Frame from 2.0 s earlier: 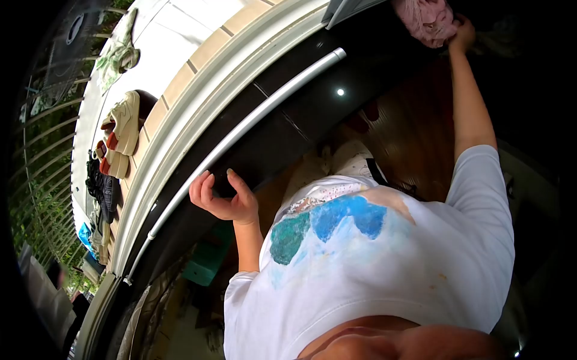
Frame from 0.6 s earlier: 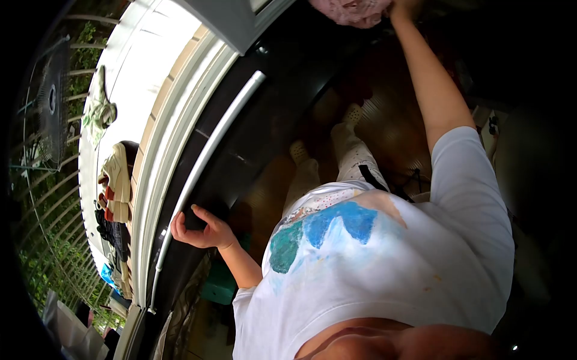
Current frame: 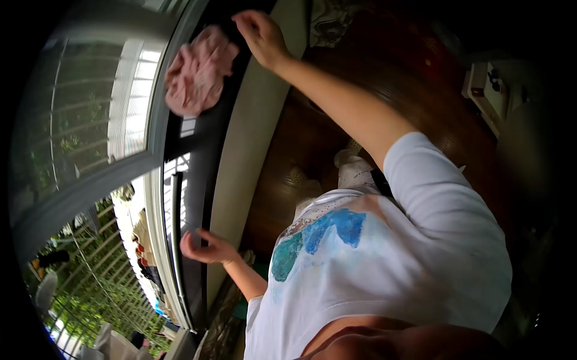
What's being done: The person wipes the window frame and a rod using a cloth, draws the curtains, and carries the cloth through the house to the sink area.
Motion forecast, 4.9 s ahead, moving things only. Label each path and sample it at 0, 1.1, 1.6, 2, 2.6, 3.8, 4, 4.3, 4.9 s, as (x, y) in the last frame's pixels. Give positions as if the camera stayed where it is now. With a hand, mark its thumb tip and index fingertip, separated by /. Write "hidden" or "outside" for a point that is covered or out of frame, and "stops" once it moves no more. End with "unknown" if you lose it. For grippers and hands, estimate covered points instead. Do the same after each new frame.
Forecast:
red slipper: hidden (357, 58) (357, 58) (357, 58) (357, 58) (377, 41) (412, 47) (440, 63) (440, 63)
red slipper: hidden (370, 66) (370, 66) (370, 66) (370, 69) (410, 51) (437, 57) (468, 63) (468, 63)
left hand: (197, 229)/(187, 235) (373, 21)/(371, 15) (368, 36)/(364, 31) (370, 47)/(368, 45) (367, 62)/(356, 62) (394, 42)/(391, 43) (427, 48)/(424, 49) (422, 55)/(420, 60) (355, 23)/(353, 23)
right hand: (239, 21)/(235, 20) (417, 153)/(415, 160) (427, 100)/(426, 104) (402, 98)/(409, 106) (411, 96)/(415, 97) (417, 99)/(420, 100) (413, 102)/(417, 103) (399, 107)/(402, 109) (402, 82)/(404, 84)

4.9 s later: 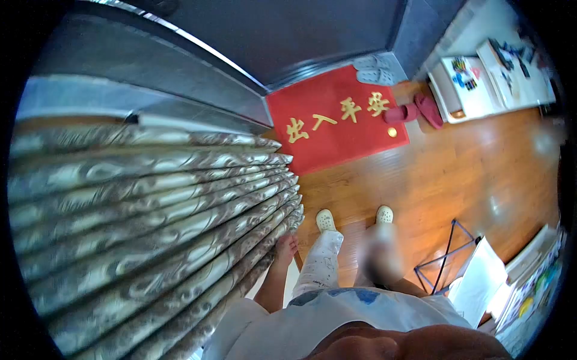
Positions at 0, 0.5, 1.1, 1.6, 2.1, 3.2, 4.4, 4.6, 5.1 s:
pink cloth: outside outside outside outside outside (154, 266) (162, 228) (180, 284) (182, 318)
left hand: (293, 235)/(291, 235) (307, 310)/(309, 309) (351, 353)/(353, 351) outside outside outside (202, 323)/(204, 328) (198, 326)/(201, 330) outside
right hand: (372, 253)/(376, 247) (404, 224)/(407, 223) outside outside outside (164, 290)/(150, 291) (161, 251)/(152, 248) (186, 301)/(174, 305) (197, 337)/(187, 340)

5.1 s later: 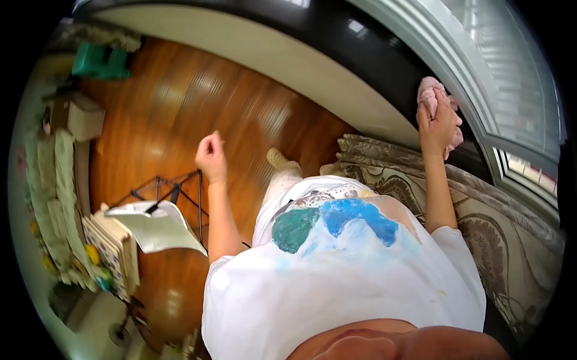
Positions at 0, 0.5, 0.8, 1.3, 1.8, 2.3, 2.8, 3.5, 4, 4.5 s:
pink cloth: (438, 110) outside outside outside outside outside outside hidden outside outside
left hand: (218, 134)/(221, 137) (175, 176)/(181, 179) (161, 137)/(165, 142) (149, 2)/outside outside outside outside/(101, 1) unknown
right hand: (422, 102)/(433, 89) (248, 9)/outside (204, 3)/outside (189, 2)/outside outside outside outside unknown

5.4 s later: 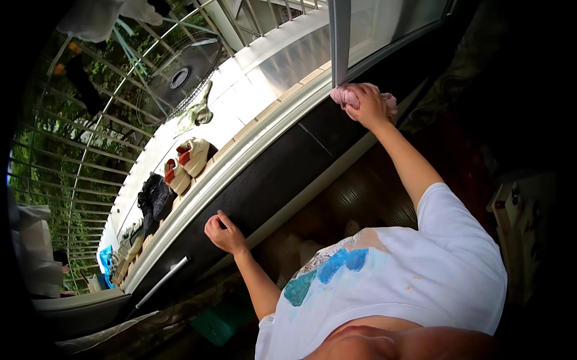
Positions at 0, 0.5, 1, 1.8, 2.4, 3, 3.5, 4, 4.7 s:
pink cloth: (362, 102) (316, 156) (355, 111) (353, 120) (447, 211) (417, 87) (434, 54) (437, 45) (452, 33)
left hand: (220, 213)/(223, 218) (226, 211)/(227, 217) (230, 214)/(232, 218) (299, 160)/(299, 163) (315, 142)/(307, 145) (308, 144)/(306, 148) (315, 136)/(313, 137) (415, 67)/(416, 64) (395, 85)/(394, 84)
right hand: (344, 107)/(345, 90) (307, 182)/(300, 161) (341, 124)/(346, 106) (347, 131)/(348, 116) (454, 196)/(449, 198) (413, 97)/(413, 84) (430, 51)/(429, 46) (435, 51)/(434, 40) (451, 32)/(452, 27)

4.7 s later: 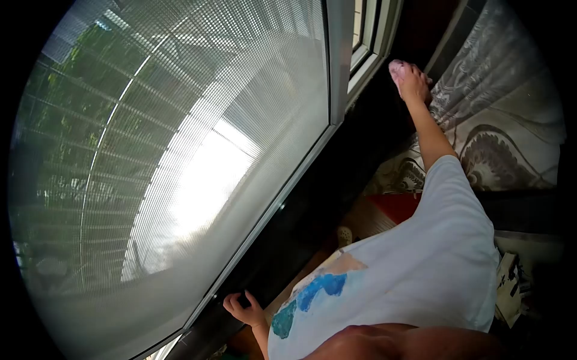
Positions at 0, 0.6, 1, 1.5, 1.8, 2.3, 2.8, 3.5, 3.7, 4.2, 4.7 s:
pink cloth: (403, 76) (375, 119) (295, 237) (208, 348) (183, 357) outside outside outside outside outside outside
left hand: (244, 292)/(240, 295) (246, 283)/(242, 286) (296, 347)/(294, 349) outside outside outside outside outside outside outside outside
right hand: (400, 76)/(404, 62) (364, 131)/(363, 113) (302, 249)/(286, 233) (207, 352)/(189, 349) outside/(170, 357) outside outside outside outside (148, 359)/(145, 353) outside

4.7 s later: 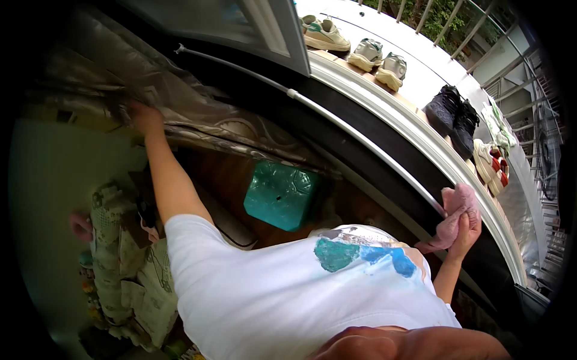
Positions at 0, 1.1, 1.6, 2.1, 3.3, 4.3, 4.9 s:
pink cloth: (453, 216) (374, 167) (376, 161) (364, 159) (276, 80) (292, 100) (249, 68)
white telescopic rod with forked tip: (320, 110) (320, 110) (320, 110) (320, 110) (392, 152) (447, 226) (394, 146)
green plastic stool: (281, 194) (268, 192) (244, 228) (244, 236) (244, 236) (244, 236) hidden
beige patterned curtain: (153, 99) (186, 111) stops
left hand: (149, 105)/(129, 99) (310, 177)/(302, 164) (281, 220)/(271, 206) (343, 196)/(334, 167) (271, 89)/(265, 82) (397, 155)/(382, 161) (335, 101)/(321, 107)
right hand: (463, 213)/(467, 201) (377, 163)/(377, 144) (377, 154)/(380, 137) (364, 146)/(365, 133) (477, 245)/(484, 249) (498, 287)/(500, 300) (495, 256)/(502, 258)

